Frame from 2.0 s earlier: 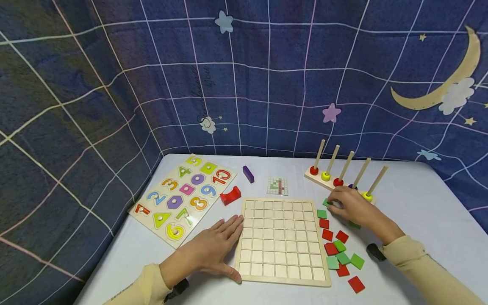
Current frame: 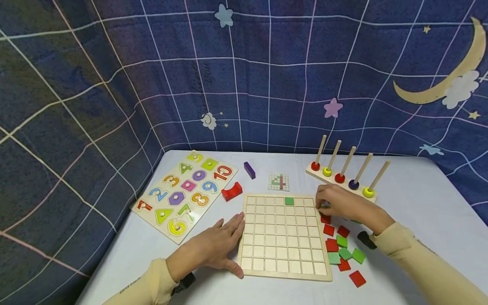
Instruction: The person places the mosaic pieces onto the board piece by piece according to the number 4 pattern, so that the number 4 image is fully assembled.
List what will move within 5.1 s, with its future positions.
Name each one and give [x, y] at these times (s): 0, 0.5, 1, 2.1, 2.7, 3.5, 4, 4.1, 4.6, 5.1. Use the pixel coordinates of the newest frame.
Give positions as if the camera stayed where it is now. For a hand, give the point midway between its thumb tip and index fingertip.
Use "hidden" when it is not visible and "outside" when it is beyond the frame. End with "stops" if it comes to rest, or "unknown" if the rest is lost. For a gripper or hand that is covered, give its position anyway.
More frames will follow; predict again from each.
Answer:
green square tile: [323, 211] [325, 209] [296, 205] [280, 208] stops
bright green square tile: hidden hidden hidden hidden [357, 218] [309, 211] [277, 215] [273, 217] stops
right hand: [311, 210] [316, 211] [289, 209] [301, 212] [348, 223] [302, 216] [271, 219] [268, 221] [267, 224] [305, 222]

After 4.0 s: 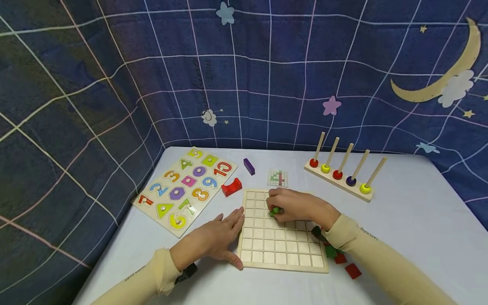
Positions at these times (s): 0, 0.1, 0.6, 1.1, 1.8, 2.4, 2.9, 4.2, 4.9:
bright green square tile: [338, 235] [338, 235] [338, 235] [338, 235] [338, 234] [316, 219] [272, 216] [258, 221] [258, 221]
right hand: [270, 214] [266, 216] [266, 219] [303, 217] [331, 239] [308, 224] [265, 220] [269, 224] [322, 255]

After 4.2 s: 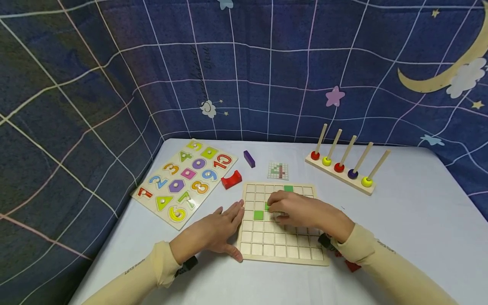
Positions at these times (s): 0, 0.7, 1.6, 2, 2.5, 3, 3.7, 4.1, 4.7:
pale green square tile: hidden [331, 243] [279, 225] [258, 224] stops
green square tile: [340, 241] [340, 241] [340, 241] [340, 241] [340, 241] [340, 241] [340, 241] [340, 240] [326, 232]
right hand: [269, 218] [322, 249] [276, 226] [256, 227] [255, 230] [255, 229] [305, 223] [332, 243] [320, 236]

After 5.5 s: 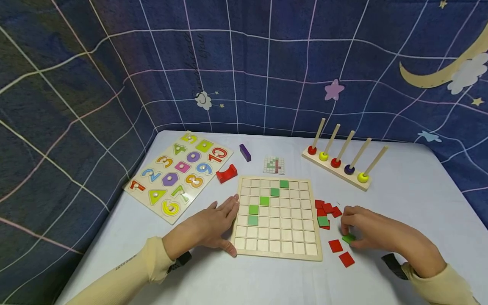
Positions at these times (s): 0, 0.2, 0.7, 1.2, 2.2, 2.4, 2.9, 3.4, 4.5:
green square tile: [323, 221] [323, 221] [323, 221] hidden hidden hidden hidden [325, 222] [287, 221]
bright green square tile: [348, 239] [346, 239] [341, 235] [310, 225] [263, 221] stops
right hand: [340, 242] [342, 245] [333, 241] [303, 228] [261, 222] [263, 225] [288, 222] [319, 227] [281, 224]

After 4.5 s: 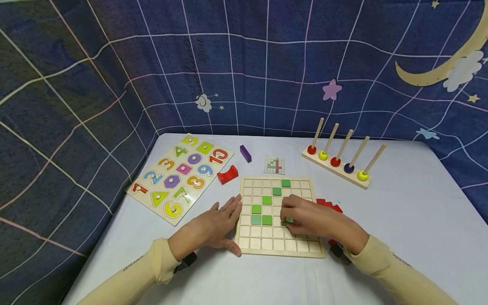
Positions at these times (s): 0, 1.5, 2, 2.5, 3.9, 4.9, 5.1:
green square tile: [288, 220] [278, 221] stops
red square tile: hidden [329, 207] [329, 206] [299, 199] [287, 192] stops
right hand: [282, 223] [318, 212] [321, 210] [295, 202] [295, 198] [317, 206] [312, 205]

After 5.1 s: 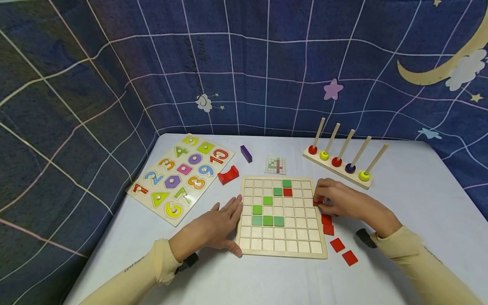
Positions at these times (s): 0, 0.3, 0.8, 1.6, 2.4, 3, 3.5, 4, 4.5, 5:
red square tile: [318, 202] [303, 201] [289, 201] stops
red square tile: [326, 219] [326, 219] [326, 219] [326, 219] [328, 217] [308, 210] [289, 210] stops
right hand: [313, 205] [299, 204] [283, 205] [296, 206] [320, 222] [302, 215] [283, 214] [287, 215] [306, 220] [323, 235]

